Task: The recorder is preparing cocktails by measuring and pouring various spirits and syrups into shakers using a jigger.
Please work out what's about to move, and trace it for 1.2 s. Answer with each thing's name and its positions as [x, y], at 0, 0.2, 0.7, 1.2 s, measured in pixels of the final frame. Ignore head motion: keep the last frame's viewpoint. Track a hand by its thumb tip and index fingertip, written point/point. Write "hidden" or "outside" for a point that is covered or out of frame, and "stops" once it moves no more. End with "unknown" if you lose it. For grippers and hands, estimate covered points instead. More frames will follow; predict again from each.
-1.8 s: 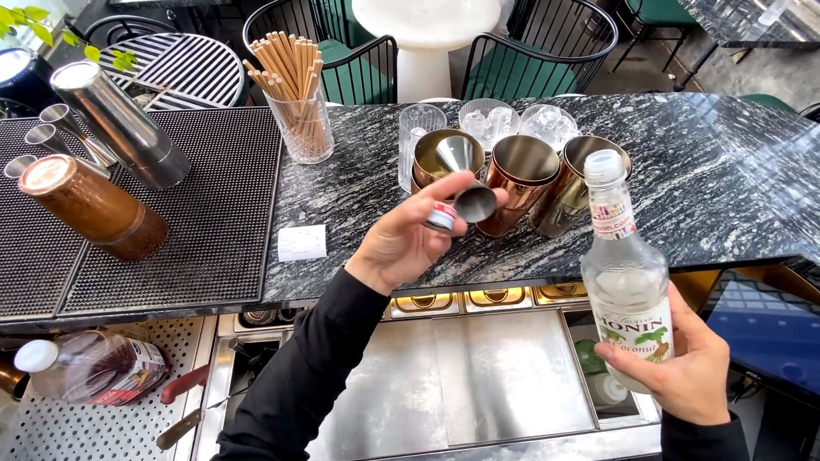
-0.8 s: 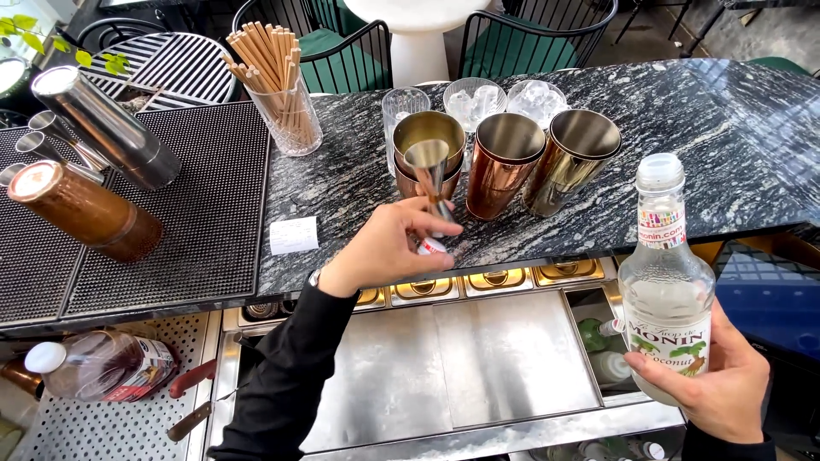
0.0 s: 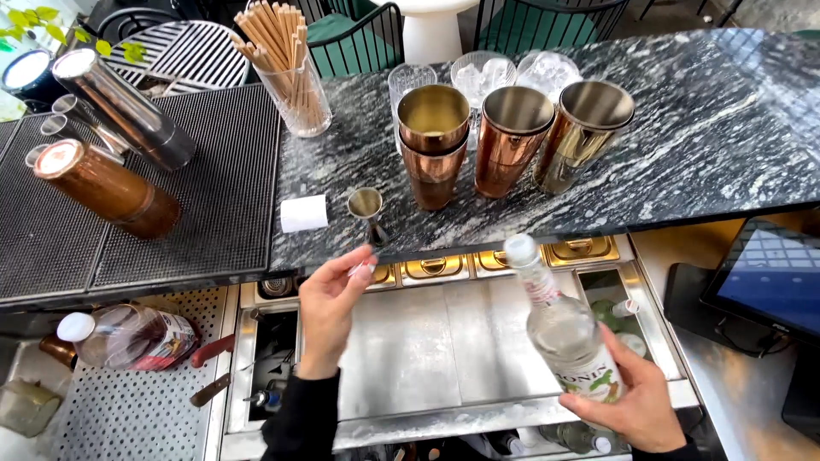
Monin coconut syrup bottle: [568, 333] [509, 360] outside outside
small white and red syrup cap: [363, 269] [451, 284] [443, 443] outside
left hand: [368, 266]/[367, 247] [441, 290]/[445, 265] [435, 425]/[460, 421] outside
right hand: [569, 395]/[591, 321] [525, 425]/[533, 348] outside outside

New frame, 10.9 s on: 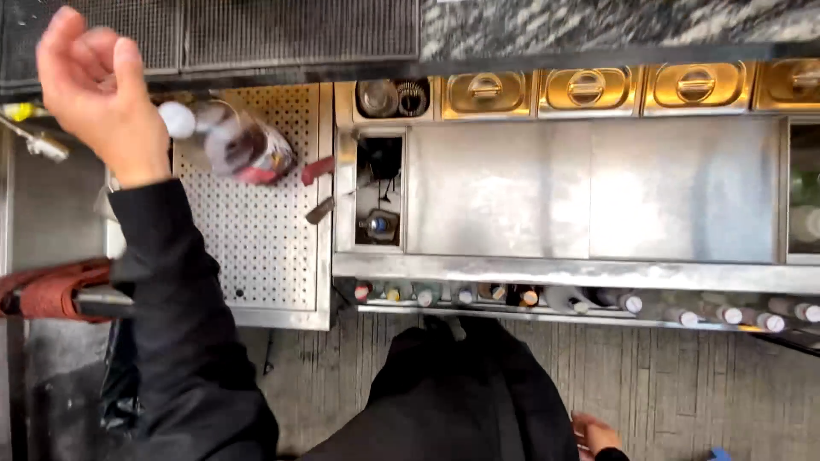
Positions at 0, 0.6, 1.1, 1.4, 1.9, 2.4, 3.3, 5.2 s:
steel double jigger: hidden hidden outside outside outside outside outside [670, 181]
Smirnoff vodka bottle: [364, 296] [367, 295] [482, 458] [753, 433] [804, 227] [572, 209] [376, 184] outside
red vodka screw cap: [363, 291] [409, 325] [482, 380] [584, 305] [790, 152] [496, 143] [202, 140] outside
left hand: [142, 61]/[103, 45] [376, 296]/[362, 279] [516, 397]/[484, 363] [813, 368]/[707, 324] [804, 80]/[802, 148] [423, 83]/[473, 137] [235, 144]/[216, 129] [694, 150]/[693, 148]
right hand: [570, 426]/[562, 421] [609, 424]/[607, 418] [482, 437]/[477, 325] [743, 382]/[604, 398] [704, 264]/[757, 185] [559, 249]/[584, 176] [399, 229]/[410, 166] [819, 343]/[817, 267]

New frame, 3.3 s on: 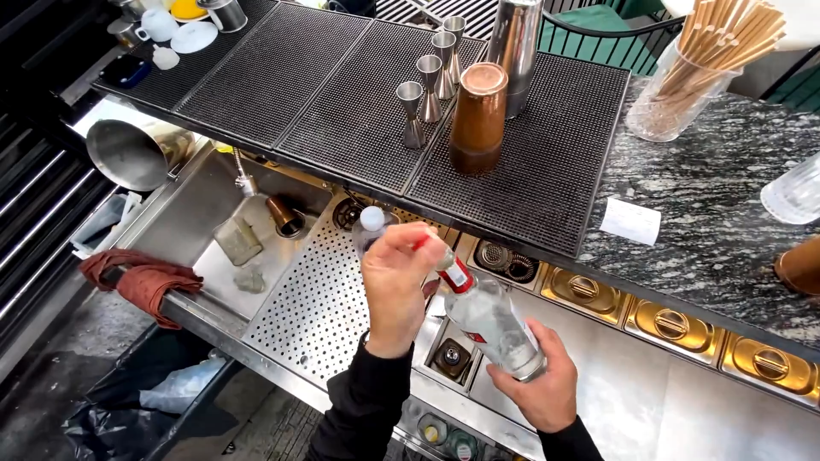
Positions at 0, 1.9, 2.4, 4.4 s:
steel double jigger: [411, 115] [780, 439] outside outside
Smirnoff vodka bottle: [489, 320] outside outside outside
red vodka screw cap: [422, 242] outside outside hidden
left hand: [445, 255]/[436, 240] [795, 412]/[788, 410] outside outside
right hand: [493, 367]/[523, 318] outside outside outside

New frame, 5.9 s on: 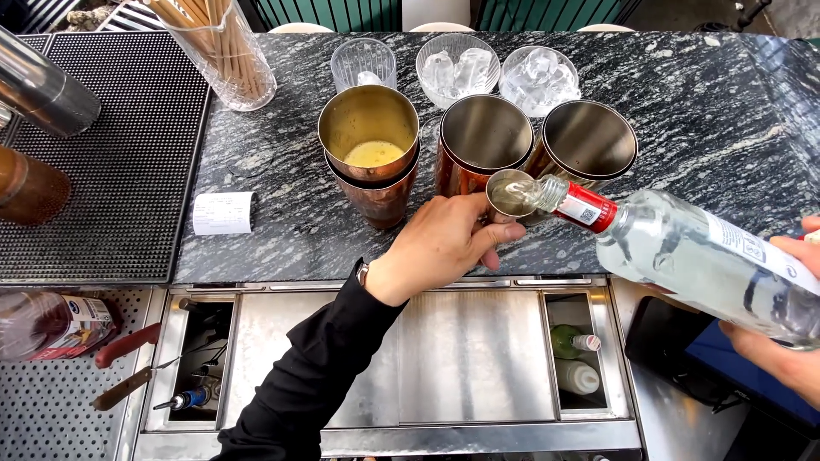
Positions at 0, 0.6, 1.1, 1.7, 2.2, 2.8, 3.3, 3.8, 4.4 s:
steel double jigger: [510, 199] [510, 179] [436, 238] [450, 257] [450, 257] [450, 257] hidden hidden hidden
Smirnoff vodka bottle: [692, 256] [669, 242] [696, 361] outside outside outside outside outside outside
red vodka screw cap: [812, 236] [741, 259] [581, 338] outside outside outside outside outside outside
left hand: [518, 228]/[512, 229] [480, 139]/[546, 188] [447, 269]/[426, 240] outside/[349, 444] outside outside outside outside outside
right hand: [729, 325]/[738, 265] [654, 328]/[688, 261] [657, 457]/[634, 339] outside outside outside outside outside outside

